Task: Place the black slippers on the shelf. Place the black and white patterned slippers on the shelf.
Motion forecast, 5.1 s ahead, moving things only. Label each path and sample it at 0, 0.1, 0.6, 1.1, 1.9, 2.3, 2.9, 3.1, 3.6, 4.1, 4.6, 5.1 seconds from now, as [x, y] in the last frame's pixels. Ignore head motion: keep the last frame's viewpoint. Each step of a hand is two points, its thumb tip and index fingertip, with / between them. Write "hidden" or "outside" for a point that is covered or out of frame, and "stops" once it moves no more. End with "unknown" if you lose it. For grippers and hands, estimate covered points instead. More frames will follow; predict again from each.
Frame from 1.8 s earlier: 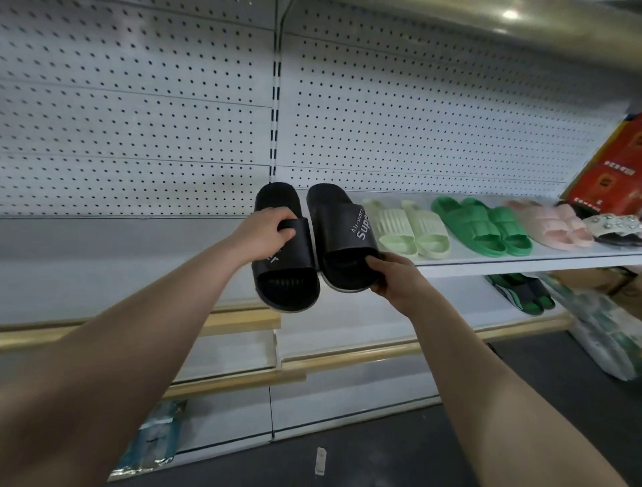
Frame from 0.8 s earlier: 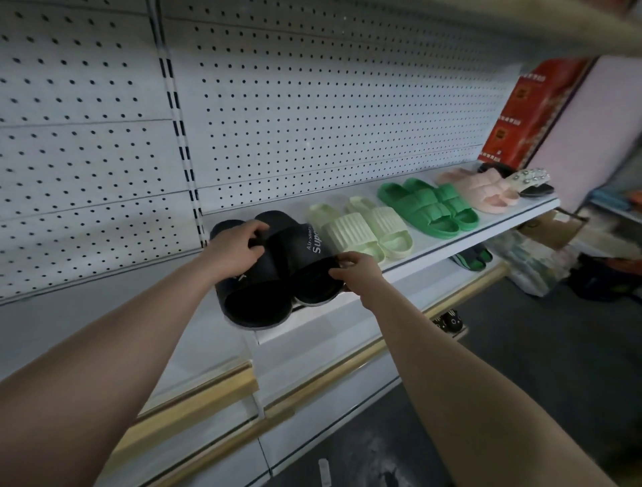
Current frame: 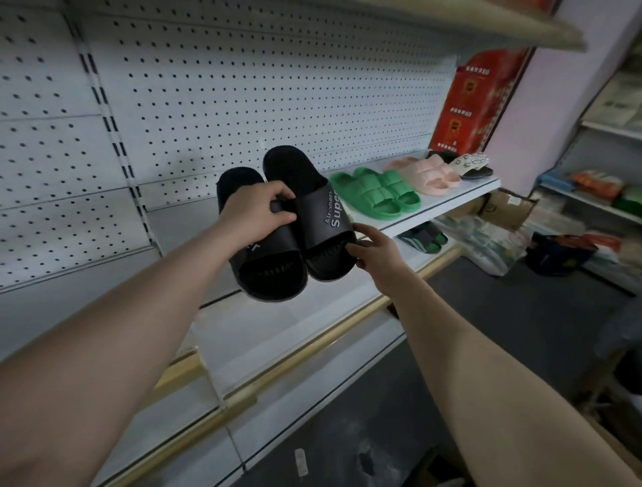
black slipper with white lettering: [259, 241] [299, 243] [443, 283] [422, 289] [388, 269] [384, 271] [387, 267] [384, 257] [374, 251] stops
black slipper with white lettering: [315, 213] [352, 217] [486, 269] [452, 279] [407, 253] [402, 253] [404, 249] [398, 247] stops
left hand: [296, 216]/[294, 199] [339, 222]/[336, 205] [478, 265]/[478, 252] [440, 276]/[439, 268] [397, 246]/[394, 241] [389, 252]/[390, 243] [393, 255]/[391, 244] [401, 265]/[400, 257] [393, 285]/[393, 275] [423, 322]/[423, 313] [460, 423]/[458, 413] outside
right hand: [348, 251]/[350, 231] [387, 254]/[386, 234] [516, 303]/[516, 283] [476, 301]/[479, 291] [427, 258]/[426, 251] [421, 260]/[417, 253] [423, 262]/[421, 255] [425, 268]/[423, 261] [424, 295]/[422, 286] [443, 333]/[440, 323] [482, 445]/[478, 430] outside

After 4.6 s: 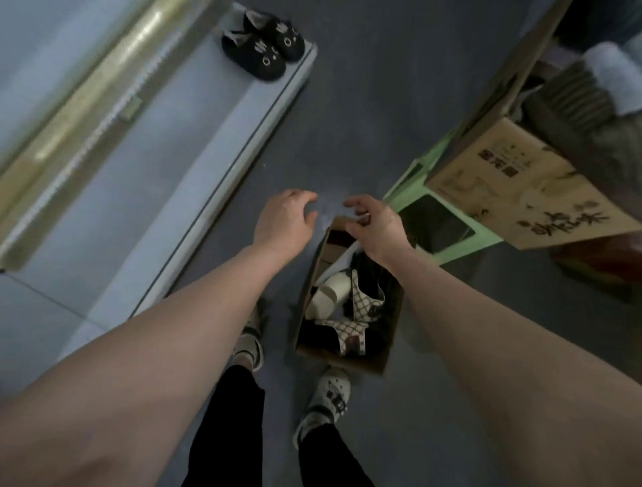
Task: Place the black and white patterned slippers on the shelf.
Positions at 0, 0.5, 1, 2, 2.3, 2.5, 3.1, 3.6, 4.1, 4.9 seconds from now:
black and white patterned slipper: [341, 337] [341, 337] [341, 337] [342, 337] [348, 340] [344, 337] [317, 332] [234, 362] outside hidden
black and white patterned slipper: [367, 289] [367, 289] [367, 289] [366, 291] [370, 295] [372, 305] [371, 323] [352, 339] outside hidden
left hand: [313, 210]/[314, 194] [333, 303]/[336, 288] [336, 335]/[334, 322] [344, 341]/[339, 342] [346, 334]/[342, 332] [352, 329]/[347, 324] [330, 337]/[333, 322] [262, 379]/[252, 319] unknown
right hand: [351, 224]/[346, 206] [367, 313]/[366, 297] [374, 328]/[372, 315] [377, 312]/[372, 306] [383, 313]/[377, 307] [389, 316]/[383, 311] [380, 319]/[366, 318] [347, 353]/[337, 310] outside unknown

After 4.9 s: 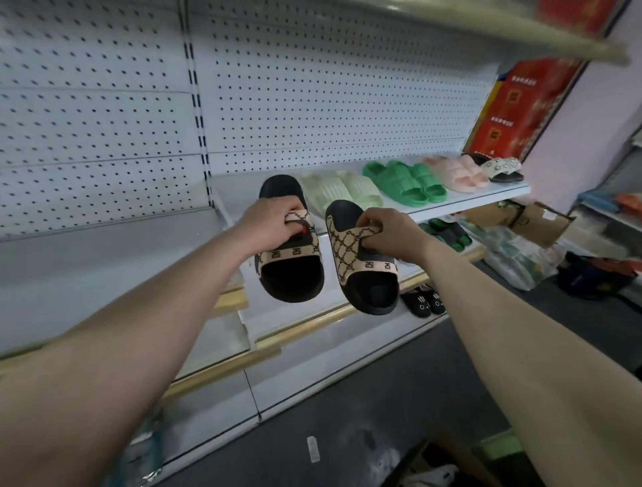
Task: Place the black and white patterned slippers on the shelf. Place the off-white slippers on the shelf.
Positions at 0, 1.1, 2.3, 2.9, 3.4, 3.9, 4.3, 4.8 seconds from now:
black and white patterned slipper: [288, 241] [244, 233] [242, 218] [237, 199] stops
black and white patterned slipper: [361, 257] [287, 197] [289, 195] [298, 207] hidden hidden hidden hidden
left hand: [303, 226]/[305, 215] [260, 195]/[252, 188] [288, 211]/[292, 194] [390, 299]/[395, 279] [488, 393]/[493, 378] [503, 444]/[506, 433] [465, 468]/[468, 461] outside
right hand: [368, 241]/[357, 230] [285, 187]/[274, 178] [321, 210]/[305, 195] [414, 309]/[406, 291] [521, 427]/[514, 409] outside/[527, 483] outside outside

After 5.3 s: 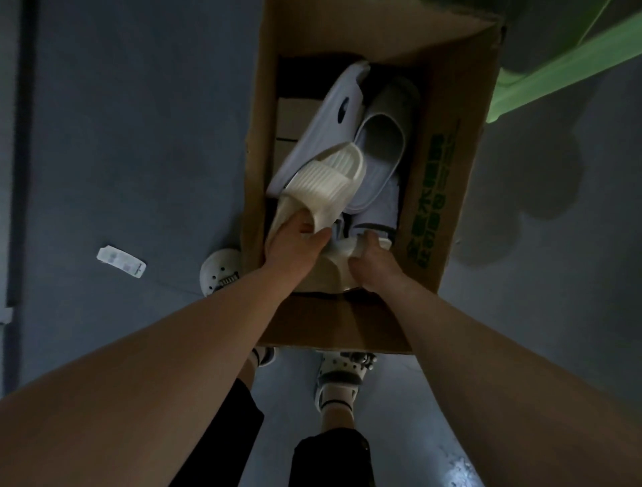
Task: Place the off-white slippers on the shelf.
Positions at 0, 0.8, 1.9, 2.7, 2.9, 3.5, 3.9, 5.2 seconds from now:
off-white ribbed slipper: [317, 196] [333, 209] [392, 240] hidden hidden hidden hidden hidden
off-white ribbed slipper: [338, 265] [359, 265] [248, 265] hidden hidden hidden hidden hidden
left hand: [332, 227]/[326, 219] [349, 239]/[343, 231] [263, 328]/[254, 267] unknown
right hand: [354, 259]/[367, 232] [373, 231]/[383, 200] [395, 292]/[398, 248] unknown

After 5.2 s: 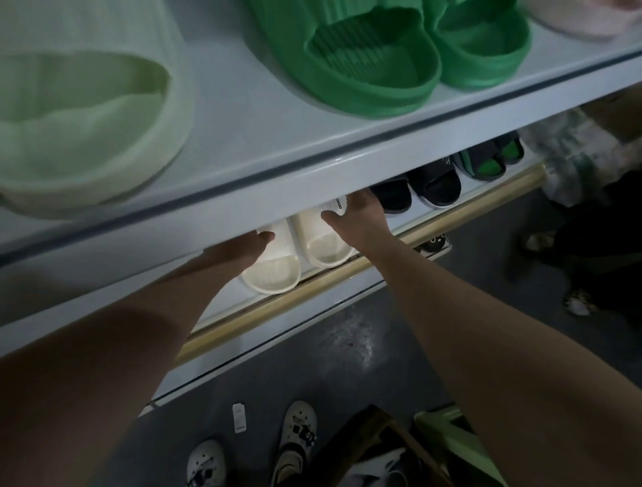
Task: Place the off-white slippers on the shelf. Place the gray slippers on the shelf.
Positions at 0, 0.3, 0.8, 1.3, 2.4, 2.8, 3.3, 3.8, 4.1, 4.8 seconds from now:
off-white ribbed slipper: [323, 231] [318, 225] [314, 222] stops
off-white ribbed slipper: [269, 256] [273, 250] [259, 240] stops
light gray slipper: [375, 458] [375, 458] [375, 458] [375, 458] [375, 458] [375, 458] [384, 453] [354, 467] [359, 477] outside
light gray slipper: outside outside outside outside outside outside [381, 484] outside outside outside
left hand: [273, 229]/[261, 218] [271, 247]/[278, 224] [302, 339]/[315, 311] [340, 470]/[354, 444] outside outside/[404, 484] [374, 470]/[402, 456] [365, 473]/[387, 442] outside/[377, 462] outside
right hand: [331, 213]/[341, 194] [330, 242]/[333, 215] [341, 343]/[352, 314] outside/[382, 467] outside outside [396, 474]/[411, 461] outside/[395, 478] outside outside

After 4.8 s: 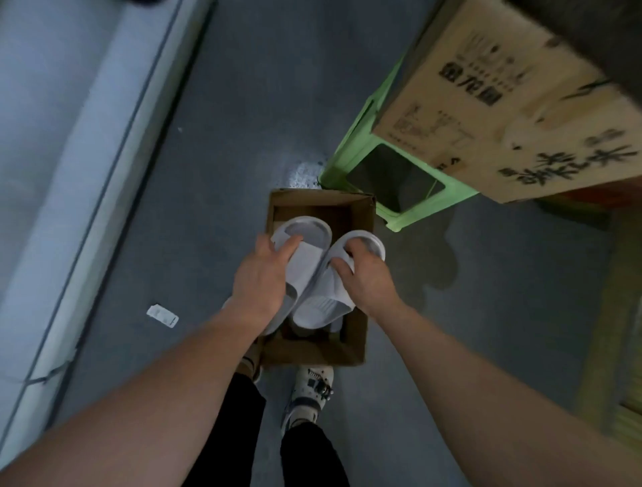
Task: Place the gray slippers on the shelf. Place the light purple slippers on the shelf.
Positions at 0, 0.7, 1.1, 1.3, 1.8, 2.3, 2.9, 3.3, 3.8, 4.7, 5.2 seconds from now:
light gray slipper: [294, 271] [175, 388] outside outside hidden hidden hidden hidden outside outside outside
light gray slipper: [336, 282] [372, 352] [356, 244] hidden outside hidden hidden outside outside outside outside
left hand: [280, 272]/[295, 232] [117, 393]/[170, 342] unknown
right hand: [335, 256]/[341, 248] [426, 324]/[377, 291] unknown

